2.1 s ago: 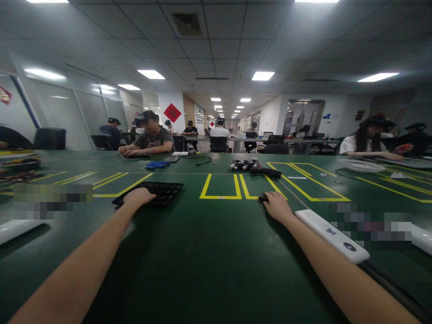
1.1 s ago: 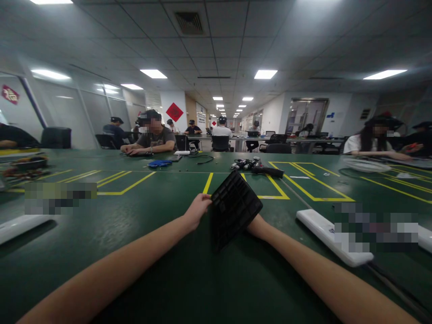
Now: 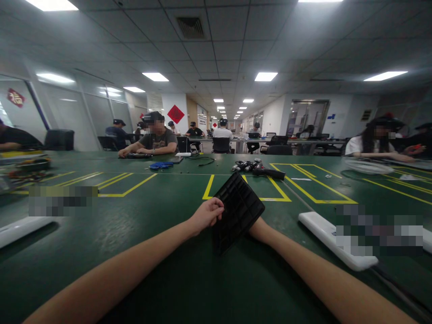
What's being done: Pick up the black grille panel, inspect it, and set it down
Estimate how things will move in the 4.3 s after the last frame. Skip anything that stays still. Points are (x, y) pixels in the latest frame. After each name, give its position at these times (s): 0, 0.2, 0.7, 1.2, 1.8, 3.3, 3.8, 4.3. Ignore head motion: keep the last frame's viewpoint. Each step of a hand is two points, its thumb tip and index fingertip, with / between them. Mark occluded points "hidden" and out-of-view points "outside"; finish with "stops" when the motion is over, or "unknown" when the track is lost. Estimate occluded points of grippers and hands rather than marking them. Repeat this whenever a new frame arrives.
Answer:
black grille panel: (236, 212) (236, 211) (235, 212) (235, 209) (166, 192) (167, 191) (194, 186) (238, 209)
small black cylindrical part: hidden hidden hidden hidden (269, 199) (270, 200) (255, 202) hidden
left hand: (225, 209)/(222, 208) (224, 204)/(219, 213) (216, 205)/(215, 204) (226, 213)/(222, 206) (170, 189)/(163, 193) (173, 185)/(168, 189) (191, 191)/(187, 195) (228, 211)/(226, 205)
right hand: (234, 213)/(225, 205) (234, 213)/(226, 204) (231, 212)/(222, 205) (234, 212)/(226, 202) (268, 202)/(265, 196) (269, 202)/(270, 194) (254, 206)/(252, 196) (236, 212)/(229, 204)

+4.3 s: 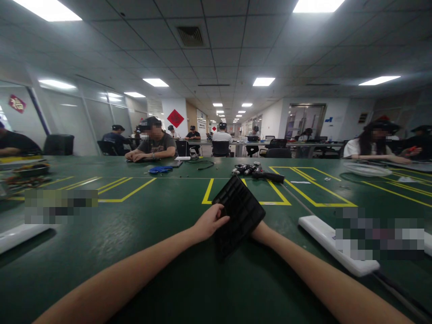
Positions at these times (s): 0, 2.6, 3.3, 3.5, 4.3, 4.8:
black grille panel: (237, 216) (234, 218) (213, 193) (181, 196) (177, 197) (177, 197)
small black cylindrical part: hidden hidden (253, 202) (267, 203) (270, 205) (270, 205)
left hand: (227, 218)/(225, 211) (215, 208)/(214, 209) (209, 199)/(203, 198) (187, 197)/(178, 200) (216, 210)/(213, 208) (207, 196)/(204, 202)

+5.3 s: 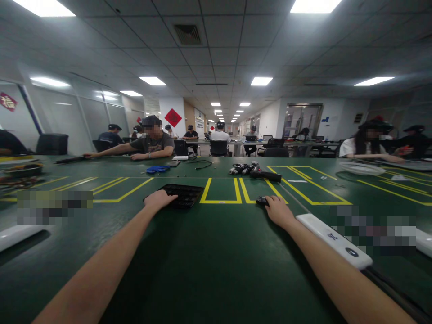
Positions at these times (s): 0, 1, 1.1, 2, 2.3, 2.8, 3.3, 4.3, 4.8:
black grille panel: (175, 196) (234, 206) (235, 208) (231, 211) (228, 212) (229, 212) (229, 213) (229, 213) (227, 210)
left hand: (177, 195)/(167, 200) (227, 210)/(223, 204) (227, 212)/(223, 206) (206, 207)/(206, 202) (214, 201)/(209, 208) (216, 208)/(218, 207) (216, 210)/(219, 210) (216, 205)/(213, 205) (220, 210)/(217, 205)
right hand: (266, 205)/(265, 198) (235, 210)/(230, 204) (235, 210)/(229, 206) (232, 216)/(225, 205) (230, 216)/(223, 205) (229, 216)/(222, 206) (230, 217)/(223, 207) (230, 217)/(222, 206) (231, 213)/(224, 206)

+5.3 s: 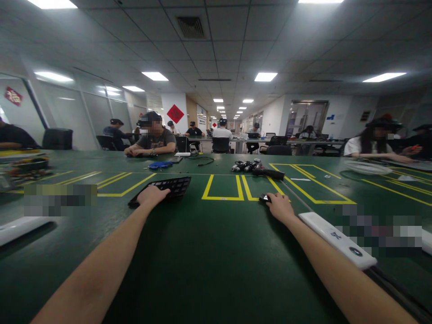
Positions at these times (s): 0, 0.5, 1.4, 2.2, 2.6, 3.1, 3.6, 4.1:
black grille panel: (190, 199) (156, 193) (156, 193) (164, 194) (164, 195) (234, 199) (233, 207) (235, 201)
right hand: (268, 202)/(267, 195) (256, 205)/(256, 193) (253, 203)/(251, 196) (268, 204)/(269, 199) (269, 203)/(267, 195) (242, 209)/(239, 198) (233, 210)/(228, 198) (231, 205)/(226, 192)

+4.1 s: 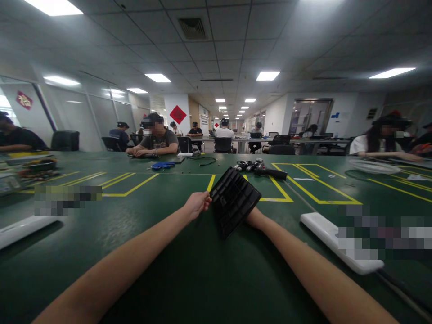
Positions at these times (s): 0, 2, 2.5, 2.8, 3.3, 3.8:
black grille panel: (234, 201) (232, 203) (233, 203) (186, 184) (152, 195) (151, 194)
small black cylindrical part: hidden hidden hidden (258, 193) (266, 198) (270, 198)
left hand: (209, 194)/(210, 196) (217, 199)/(216, 198) (223, 206)/(218, 202) (186, 187)/(178, 191) (164, 188)/(160, 190) (196, 197)/(195, 197)
right hand: (230, 205)/(225, 192) (230, 207)/(225, 197) (231, 207)/(224, 199) (259, 198)/(254, 190) (265, 199)/(263, 192) (245, 206)/(242, 204)

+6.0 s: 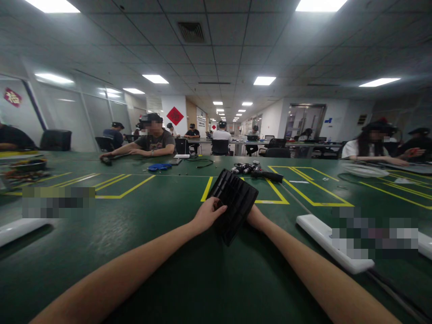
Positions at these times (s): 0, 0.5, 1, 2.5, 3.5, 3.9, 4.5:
black grille panel: (232, 203) (231, 206) (231, 209) (228, 209) (230, 208) (225, 203) (157, 195)
left hand: (226, 207)/(220, 203) (201, 198)/(202, 195) (215, 203)/(212, 206) (215, 205)/(213, 211) (221, 211)/(216, 199) (215, 205)/(211, 202) (163, 191)/(153, 197)

